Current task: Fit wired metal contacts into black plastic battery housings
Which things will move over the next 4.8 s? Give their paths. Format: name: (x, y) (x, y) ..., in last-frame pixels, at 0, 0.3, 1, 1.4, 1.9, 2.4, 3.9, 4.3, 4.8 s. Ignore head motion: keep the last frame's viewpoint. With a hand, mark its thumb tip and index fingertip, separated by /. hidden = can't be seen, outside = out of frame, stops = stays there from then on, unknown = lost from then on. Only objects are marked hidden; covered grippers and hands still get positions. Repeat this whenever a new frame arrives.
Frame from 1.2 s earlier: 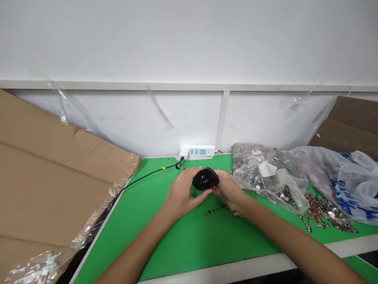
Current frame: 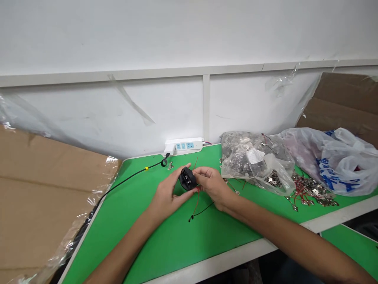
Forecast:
black plastic battery housing: (188, 179) (189, 179) (186, 180) (187, 179) (190, 183) stops
left hand: (195, 190)/(191, 167) (197, 190)/(193, 169) (196, 189)/(192, 168) (196, 189)/(190, 167) (194, 190)/(192, 170) (193, 191)/(191, 171) (191, 192)/(188, 176) (196, 190)/(188, 178) (197, 191)/(190, 182)
right hand: (189, 174)/(191, 180) (189, 173)/(193, 181) (188, 172)/(193, 180) (189, 173)/(193, 180) (190, 175)/(190, 182) (189, 176)/(190, 182) (186, 177)/(188, 170) (194, 169)/(192, 171) (195, 166)/(189, 175)

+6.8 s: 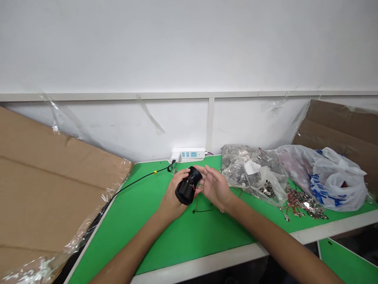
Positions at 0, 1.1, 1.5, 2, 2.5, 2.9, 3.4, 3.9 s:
black plastic battery housing: (188, 186) (194, 184) (194, 186) (195, 187) (194, 189) stops
red wire with metal contact: hidden (223, 186) (222, 191) (222, 192) (221, 188) (218, 180) stops
left hand: (195, 191)/(189, 176) (201, 190)/(195, 181) (202, 192)/(196, 182) (201, 193)/(196, 184) (202, 196)/(195, 186) (201, 195)/(195, 185) (203, 198)/(198, 189) (203, 200)/(196, 191)
right hand: (204, 166)/(196, 167) (220, 180)/(216, 179) (219, 184)/(222, 184) (223, 183)/(223, 185) (217, 174)/(217, 176) (216, 164)/(217, 167) stops

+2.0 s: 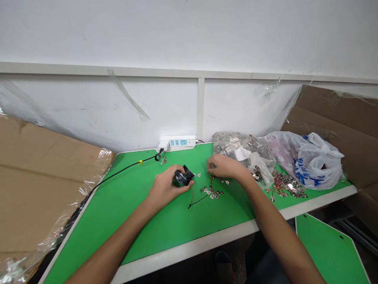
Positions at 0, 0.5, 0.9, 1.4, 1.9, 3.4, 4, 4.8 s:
black plastic battery housing: (184, 177) (183, 178) (183, 179) (185, 181) (184, 181) (178, 175) (167, 165) (177, 178)
red wire with metal contact: (211, 180) (210, 176) (207, 169) (207, 168) (205, 167) (202, 167) (199, 163) (198, 154)
left hand: (190, 183)/(184, 174) (191, 185)/(184, 176) (190, 184)/(183, 174) (192, 187)/(186, 178) (192, 189)/(185, 180) (188, 182)/(178, 176) (179, 170)/(168, 165) (179, 166)/(177, 165)
right hand: (212, 172)/(213, 174) (206, 162)/(206, 165) (205, 152)/(206, 155) (204, 152)/(205, 155) (204, 151)/(206, 154) (202, 154)/(202, 157) (201, 152)/(201, 155) (205, 145)/(203, 146)

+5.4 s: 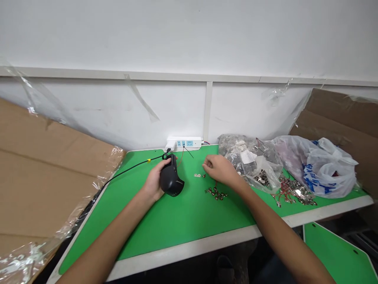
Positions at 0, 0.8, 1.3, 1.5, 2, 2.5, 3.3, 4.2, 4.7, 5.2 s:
black plastic battery housing: (171, 177) (175, 177) (180, 178) (182, 180) (184, 185) (186, 189) (187, 191) stops
red wire with metal contact: (204, 173) (204, 176) (204, 173) (204, 161) (193, 169) hidden hidden hidden hidden hidden
left hand: (172, 161)/(175, 160) (173, 162)/(173, 164) (181, 166)/(178, 167) (183, 167)/(182, 168) (183, 164)/(185, 172) (184, 166)/(184, 177) (185, 164)/(183, 180) (188, 168)/(189, 176) stops
right hand: (205, 165)/(207, 168) (208, 192)/(206, 182) (206, 173)/(208, 174) (208, 161)/(211, 162) (194, 170)/(193, 170) (190, 176)/(188, 173) (190, 177)/(188, 175) (191, 177)/(192, 175) (196, 171)/(193, 169) (194, 167)/(195, 174)

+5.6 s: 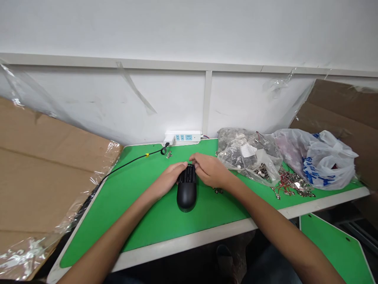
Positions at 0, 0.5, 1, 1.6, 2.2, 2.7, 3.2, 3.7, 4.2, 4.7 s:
black plastic battery housing: (187, 188) (186, 192) (188, 193) (187, 195) (188, 197) (191, 198) (192, 198) (190, 193) (187, 165) (187, 159)
left hand: (189, 163)/(190, 170) (193, 166)/(191, 175) (193, 167)/(189, 177) (194, 168)/(190, 179) (195, 170)/(190, 180) (195, 170)/(188, 182) (195, 170)/(188, 182) (193, 166)/(187, 177) (175, 154)/(175, 161) (170, 154)/(178, 159)
right hand: (197, 165)/(190, 163) (194, 166)/(194, 173) (193, 168)/(197, 177) (191, 169)/(199, 179) (192, 170)/(202, 176) (192, 170)/(202, 177) (191, 171)/(201, 177) (191, 167)/(199, 175) (192, 159)/(196, 150) (190, 169)/(193, 148)

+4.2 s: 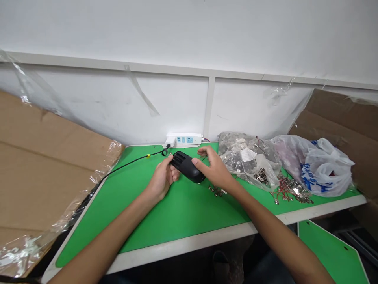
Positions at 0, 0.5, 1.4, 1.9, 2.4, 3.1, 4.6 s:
black plastic battery housing: (188, 167) (188, 160) (187, 151) (191, 152) (190, 153) (187, 154) (191, 154)
left hand: (176, 155)/(176, 163) (172, 156)/(179, 161) (187, 161)/(187, 167) (189, 166)/(189, 165) (189, 166)/(189, 166) (186, 165)/(186, 168) (191, 164)/(190, 166)
right hand: (194, 161)/(197, 153) (191, 171)/(195, 150) (196, 163)/(197, 166) (195, 171)/(195, 167) (194, 172)/(195, 167) (189, 172)/(191, 169) (191, 169)/(193, 170)

